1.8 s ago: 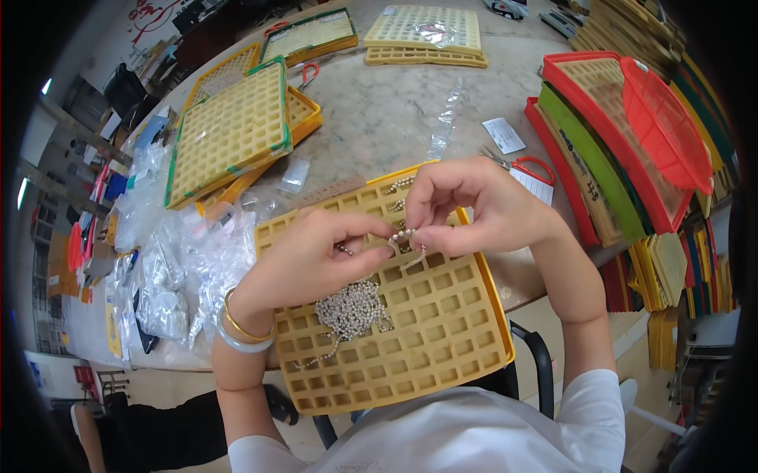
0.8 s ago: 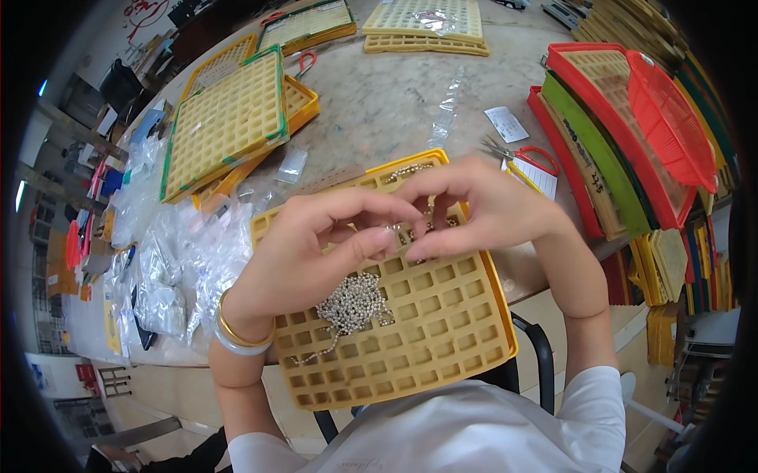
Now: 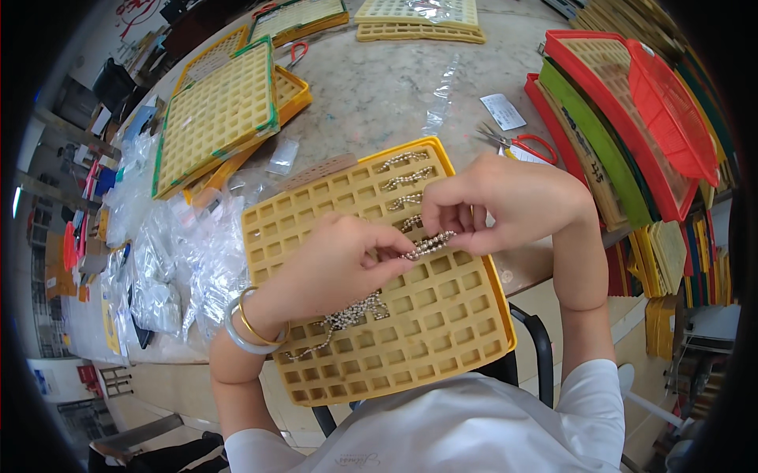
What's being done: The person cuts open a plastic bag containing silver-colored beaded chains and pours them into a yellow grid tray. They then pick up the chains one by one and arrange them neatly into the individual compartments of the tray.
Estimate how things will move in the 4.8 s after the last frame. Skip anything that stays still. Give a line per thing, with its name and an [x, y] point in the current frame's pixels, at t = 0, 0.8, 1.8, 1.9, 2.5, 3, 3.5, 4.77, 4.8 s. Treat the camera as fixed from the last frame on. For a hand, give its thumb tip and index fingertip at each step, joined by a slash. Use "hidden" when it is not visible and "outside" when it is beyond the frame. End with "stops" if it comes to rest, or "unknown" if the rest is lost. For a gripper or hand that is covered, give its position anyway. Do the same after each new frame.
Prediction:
silver beaded chain: [429, 245] hidden hidden hidden [439, 265] stops
silver beaded chain: hidden hidden [289, 331] [315, 316] [442, 292] [451, 304] stops
left hand: [402, 270]/[406, 254] [358, 252]/[370, 231] [345, 213]/[356, 203] [340, 195]/[389, 187] [415, 300]/[435, 271] [399, 291]/[415, 267] [357, 245]/[371, 221] [436, 334]/[441, 310] [434, 337]/[439, 316]
right hand: [458, 244]/[451, 234] [408, 284]/[401, 276] [346, 312]/[349, 302] [371, 287]/[380, 278] [484, 281]/[489, 268] [486, 272]/[485, 259] [388, 301]/[389, 287] [469, 310]/[470, 284] [466, 305]/[467, 281]

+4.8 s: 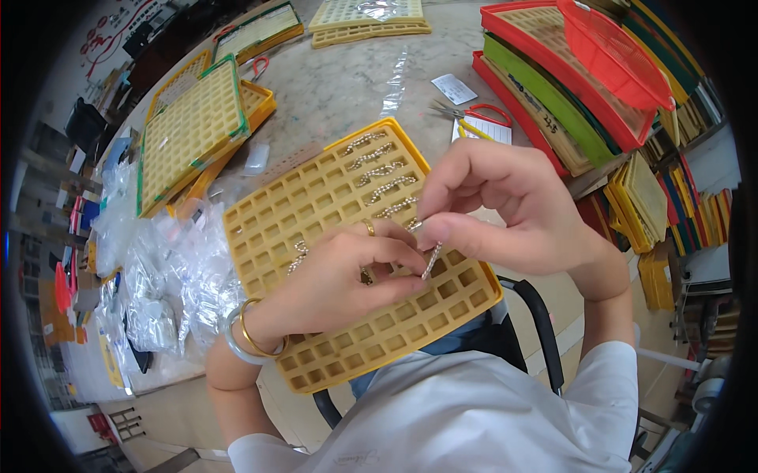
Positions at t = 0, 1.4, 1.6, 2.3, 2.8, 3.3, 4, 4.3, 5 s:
silver beaded chain: [428, 246] [440, 264] [437, 270] stops
silver beaded chain: hidden hidden hidden [326, 255] [353, 241] [381, 209] [385, 250] [426, 287] [448, 290]
left hand: [416, 291]/[418, 271] [408, 290]/[420, 271] [341, 284]/[348, 261] [303, 272]/[296, 255] [332, 266]/[336, 243] [290, 228]/[299, 207] [362, 272]/[361, 250] [416, 295]/[428, 254] [420, 312]/[429, 295]
right hand: [431, 234]/[428, 213] [465, 256]/[463, 245] [460, 251]/[459, 240] [352, 265]/[345, 246] [378, 237]/[363, 229] [377, 195]/[362, 186] [412, 257]/[398, 241] [422, 273]/[402, 264] [479, 275]/[474, 267]

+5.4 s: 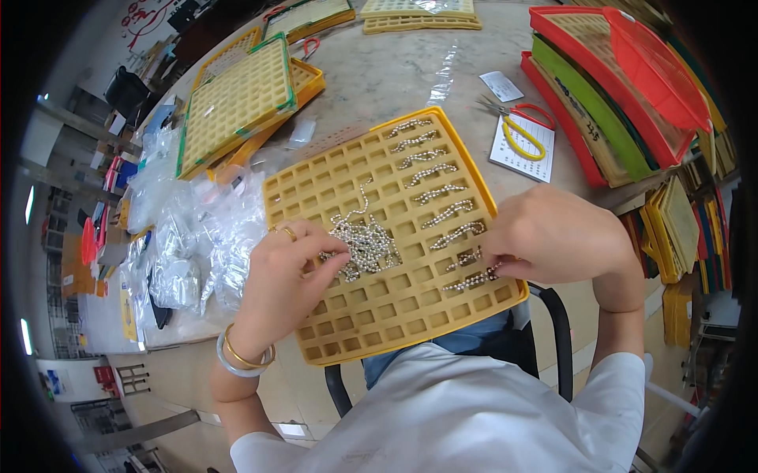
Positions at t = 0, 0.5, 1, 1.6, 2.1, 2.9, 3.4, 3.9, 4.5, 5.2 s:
silver beaded chain: hidden hidden [368, 240] [445, 244] [443, 249] [490, 298] [481, 302] stops
silver beaded chain: hidden hidden hidden hidden hidden hidden hidden [332, 206] [348, 135] [352, 147]
left hand: [340, 259]/[339, 243] [348, 254]/[344, 249] [357, 248]/[355, 233] [418, 264]/[420, 217] [436, 258]/[433, 208] [453, 325]/[474, 301] [352, 252]/[355, 239] [335, 204]/[333, 198] [351, 153]/[356, 139] [327, 159]/[332, 146]
right hand: [505, 267]/[503, 254] [503, 285]/[503, 273] [475, 301]/[470, 288] [470, 253]/[471, 239] [457, 264]/[456, 241] [518, 295]/[512, 287] [480, 246]/[478, 234] [354, 193]/[354, 187] [363, 126]/[360, 127] [380, 136]/[376, 130]

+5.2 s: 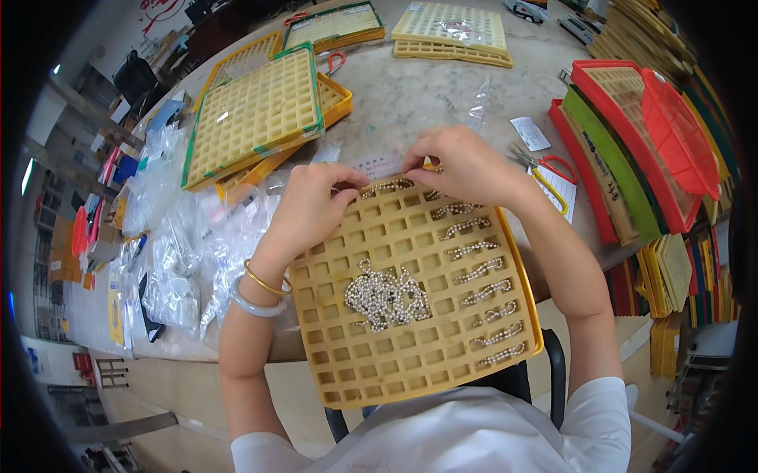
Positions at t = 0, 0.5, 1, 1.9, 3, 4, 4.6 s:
silver beaded chain: hidden hidden [391, 247] [394, 204] hidden [396, 205] [396, 205]
silver beaded chain: hidden hidden hidden hidden [396, 200] [401, 219] [405, 222]
left hand: [354, 193]/[360, 179] [377, 221]/[385, 213] [389, 203]/[409, 199] [360, 199]/[367, 184] [370, 202]/[376, 178] [380, 232]/[381, 217] [374, 233]/[379, 221]
right hand: [414, 178]/[409, 169] [416, 283]/[409, 274] [395, 225]/[399, 220] [423, 196]/[423, 186] [425, 192]/[422, 182] [428, 212]/[424, 203] [431, 212]/[430, 205]

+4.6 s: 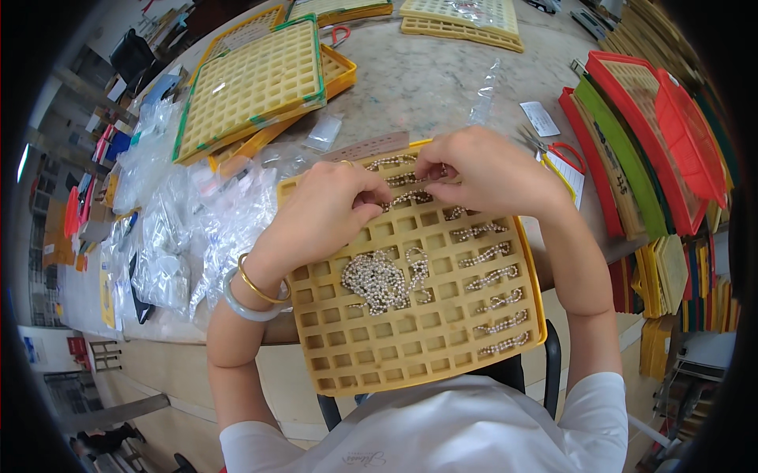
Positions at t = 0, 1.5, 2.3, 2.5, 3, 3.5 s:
silver beaded chain: hidden [420, 261] [384, 183] [382, 185] [406, 204] [401, 225]
left hand: [375, 210]/[380, 198] [383, 217]/[389, 203] [382, 172]/[385, 175] [385, 169]/[386, 172] [385, 223]/[393, 207] [366, 229]/[373, 213]
right hand: [436, 191]/[435, 183] [423, 247]/[429, 239] [395, 180]/[400, 168] [394, 181]/[401, 167] [432, 196]/[426, 184] [443, 250]/[429, 242]

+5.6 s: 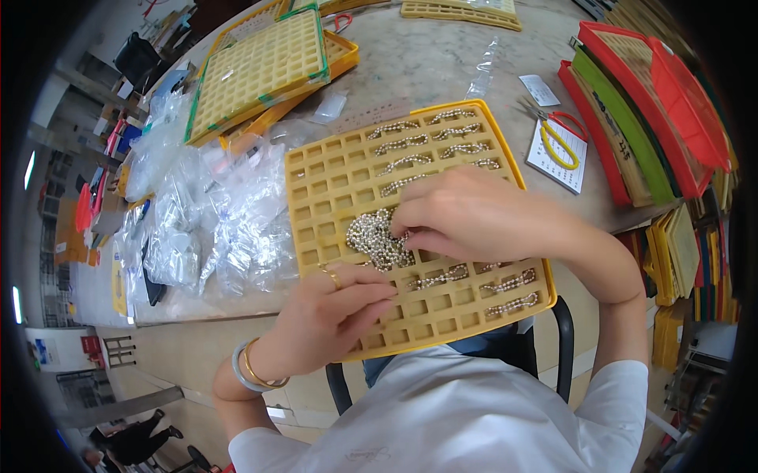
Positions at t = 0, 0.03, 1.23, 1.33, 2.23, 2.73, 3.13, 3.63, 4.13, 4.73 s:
silver beaded chain: hidden hidden hidden hidden hidden [389, 237] [398, 228] [426, 193] [407, 217] [431, 292]
left hand: [384, 306]/[392, 290] [379, 305]/[386, 289] [412, 323]/[425, 311] [413, 317]/[424, 304] [346, 255]/[347, 231] [371, 247]/[375, 233] [389, 247]/[386, 229] [368, 217]/[364, 193] [394, 229]/[393, 209] [433, 314]/[440, 267]
right hand: [419, 250]/[418, 234] [409, 246]/[406, 231] [482, 301]/[480, 292] [482, 295]/[480, 286] [395, 222]/[406, 214] [410, 242]/[408, 228] [420, 223]/[420, 210] [429, 179]/[410, 176] [427, 226]/[414, 213] [451, 288]/[452, 275]

